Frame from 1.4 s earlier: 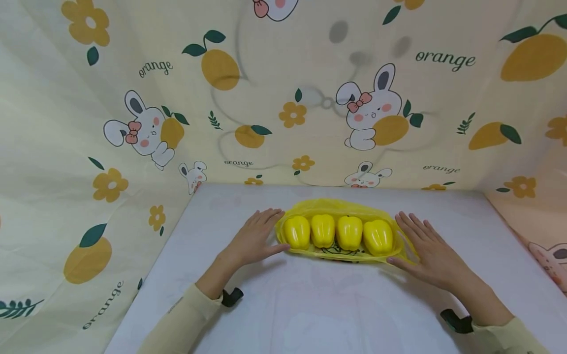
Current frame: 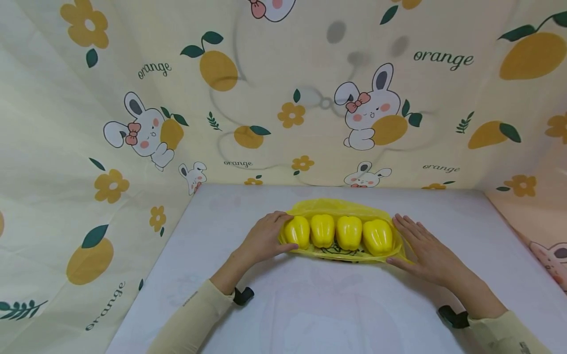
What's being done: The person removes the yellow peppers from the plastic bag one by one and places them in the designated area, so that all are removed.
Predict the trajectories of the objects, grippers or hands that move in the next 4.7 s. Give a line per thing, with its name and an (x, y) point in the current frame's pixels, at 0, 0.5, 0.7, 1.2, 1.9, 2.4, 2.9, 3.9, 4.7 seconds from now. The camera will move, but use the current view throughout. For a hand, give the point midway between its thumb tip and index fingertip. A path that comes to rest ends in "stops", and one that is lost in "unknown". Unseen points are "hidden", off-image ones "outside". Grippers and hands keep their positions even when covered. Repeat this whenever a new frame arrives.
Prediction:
yellow bell pepper: (298, 232) (297, 231) (297, 231) (297, 232) (296, 231) (293, 229) (282, 222) (262, 220) (262, 227)
left hand: (301, 232) (301, 232) (301, 233) (301, 234) (300, 233) (297, 231) (285, 224) (265, 222) (266, 227)

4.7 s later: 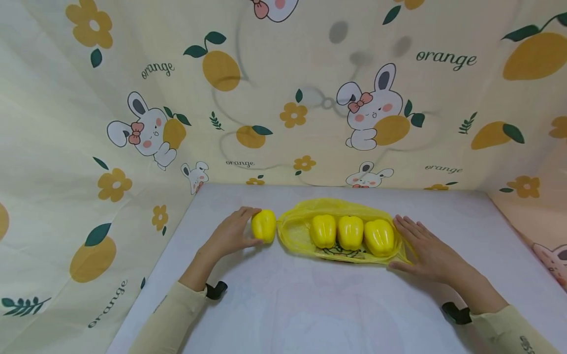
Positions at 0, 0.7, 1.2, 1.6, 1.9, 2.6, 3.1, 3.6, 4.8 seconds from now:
left hand: (267, 227) (269, 229) (269, 230) (271, 229) (279, 226) (298, 227) (307, 228) (315, 229) (325, 228)

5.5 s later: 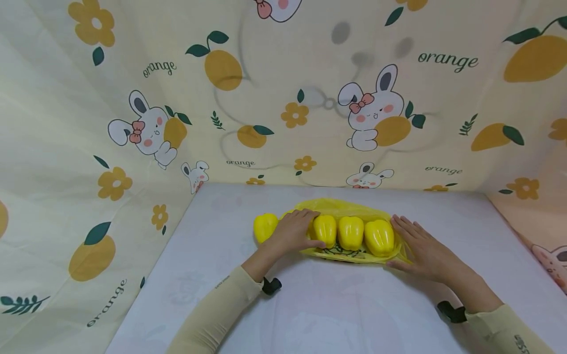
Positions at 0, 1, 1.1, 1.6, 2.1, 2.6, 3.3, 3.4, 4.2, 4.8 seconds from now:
yellow bell pepper: (325, 231) (322, 231) (321, 231) (319, 229) (311, 224) (299, 218) (282, 213) (279, 213) (255, 211) (241, 212)

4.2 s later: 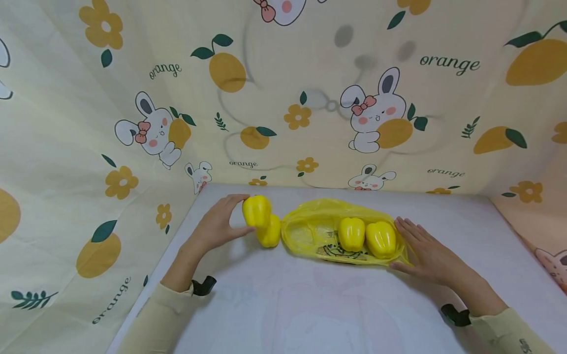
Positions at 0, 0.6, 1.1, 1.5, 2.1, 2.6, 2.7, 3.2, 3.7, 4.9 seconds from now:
yellow bell pepper: (257, 211) (243, 212) (241, 218) (242, 224) stops
left hand: (258, 213) (245, 213) (243, 219) (244, 224) (246, 226) (248, 227) (248, 227) (248, 227) (254, 224) (297, 224)

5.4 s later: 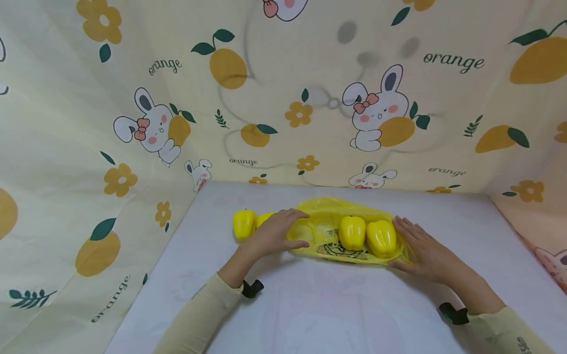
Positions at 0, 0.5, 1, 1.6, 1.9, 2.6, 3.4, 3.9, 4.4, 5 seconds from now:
yellow bell pepper: (353, 232) (353, 232) (353, 232) (353, 232) (353, 232) (353, 232) (352, 232) (349, 233) (343, 234) (335, 229)
left hand: (314, 231) (329, 232) (340, 231) (347, 229) (351, 229) (355, 229) (354, 230) (350, 232) (344, 234) (336, 229)

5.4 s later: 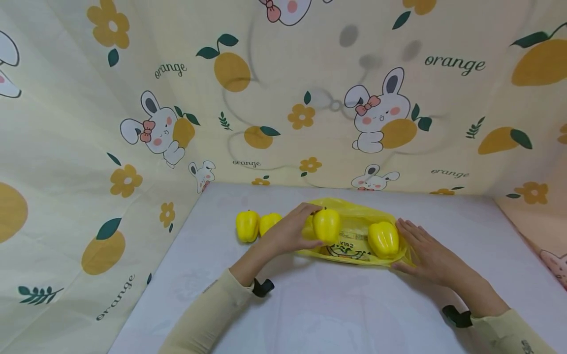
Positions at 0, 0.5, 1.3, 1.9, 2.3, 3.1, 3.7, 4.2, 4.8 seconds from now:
yellow bell pepper: (327, 226) (314, 221) (289, 214) (268, 210) (256, 207) (236, 209) (226, 209) (222, 213) (223, 219)
left hand: (328, 226) (314, 222) (289, 216) (269, 212) (257, 210) (236, 209) (226, 210) (222, 213) (223, 219)

